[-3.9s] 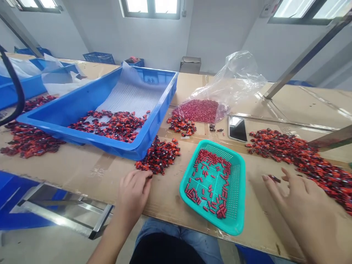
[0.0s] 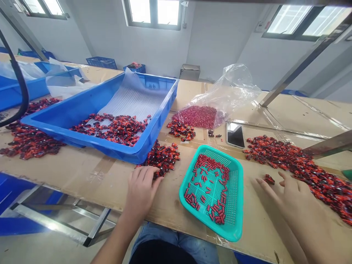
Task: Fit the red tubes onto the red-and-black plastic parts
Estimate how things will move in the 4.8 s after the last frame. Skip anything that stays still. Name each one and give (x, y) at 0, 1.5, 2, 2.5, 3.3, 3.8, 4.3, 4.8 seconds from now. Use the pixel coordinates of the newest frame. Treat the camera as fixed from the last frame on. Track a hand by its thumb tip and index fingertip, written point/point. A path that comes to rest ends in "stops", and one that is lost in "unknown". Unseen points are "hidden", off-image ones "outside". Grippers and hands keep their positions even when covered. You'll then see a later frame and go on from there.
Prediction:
red-and-black plastic part: hidden (195, 231) (199, 256) (218, 227) (270, 187) stops
red-and-black plastic part: hidden hidden hidden hidden (164, 186) (179, 202) (202, 224) (204, 241)
right hand: (262, 181)/(260, 178) (198, 234)/(203, 238) (211, 258)/(194, 249) (225, 224)/(205, 225) (213, 206)/(208, 199) (202, 196)/(202, 190) (214, 245)/(213, 238) (196, 253)/(203, 234)

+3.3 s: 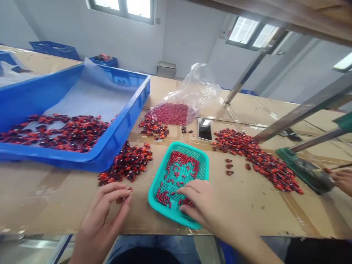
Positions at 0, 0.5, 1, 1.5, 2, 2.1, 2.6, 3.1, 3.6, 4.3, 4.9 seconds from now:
red-and-black plastic part: (124, 196) (139, 210) (159, 229) (161, 246) hidden hidden hidden (231, 177) stops
red-and-black plastic part: hidden hidden hidden hidden hidden hidden hidden (133, 197) (144, 218) (147, 224) (159, 237)
right hand: (182, 203)/(178, 196) (173, 195)/(174, 189) (172, 247)/(173, 239) (152, 263)/(165, 237) unknown

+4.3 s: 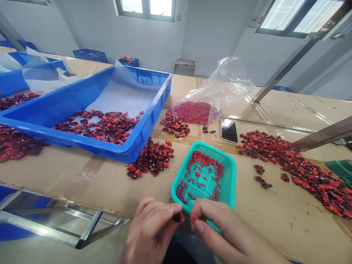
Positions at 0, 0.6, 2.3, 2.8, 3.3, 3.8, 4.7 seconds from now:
red-and-black plastic part: (178, 217) (188, 232) hidden hidden hidden hidden hidden
red-and-black plastic part: hidden hidden hidden (142, 187) (154, 195) (171, 240) (181, 248)
left hand: (173, 216)/(177, 210) (176, 234)/(186, 239) (134, 178)/(136, 175) (138, 188)/(143, 184) (151, 195)/(155, 189) (182, 254)/(180, 235) (173, 248)/(185, 241)
right hand: (195, 217)/(197, 234) (191, 237)/(203, 246) unknown

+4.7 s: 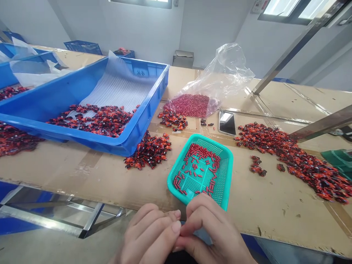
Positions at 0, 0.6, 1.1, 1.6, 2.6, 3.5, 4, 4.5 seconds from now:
red-and-black plastic part: (176, 234) (183, 239) (202, 254) hidden hidden hidden hidden hidden
red-and-black plastic part: hidden hidden hidden hidden (167, 195) (186, 214) (193, 243) (202, 228)
left hand: (170, 234)/(180, 227) (182, 234)/(189, 216) unknown
right hand: (174, 241)/(186, 238) outside/(183, 218) outside/(182, 260) (260, 164)/(264, 168) (201, 192)/(201, 196) (189, 215)/(196, 223) (198, 262)/(177, 240) (202, 234)/(196, 209)

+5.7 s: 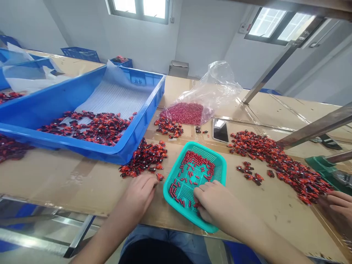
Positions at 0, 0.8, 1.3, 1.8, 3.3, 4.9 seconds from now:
red-and-black plastic part: hidden (174, 216) (191, 223) (208, 230) hidden hidden
left hand: (152, 185)/(159, 186) (166, 215)/(166, 217) unknown
right hand: (200, 203)/(200, 205) (182, 224)/(180, 221) outside/(176, 242) (212, 228)/(203, 213) (198, 215)/(193, 220) (250, 168)/(252, 166)

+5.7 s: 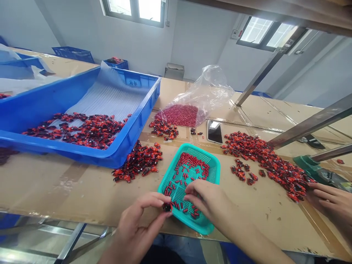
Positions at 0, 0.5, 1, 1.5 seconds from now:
red-and-black plastic part: (167, 208) (178, 232) (196, 231) hidden
left hand: (165, 210)/(163, 206) (167, 233)/(168, 261) (177, 241)/(188, 236) (150, 171)/(160, 173)
right hand: (186, 196)/(187, 199) (172, 247)/(184, 232) (190, 242)/(184, 233) (228, 172)/(230, 166)

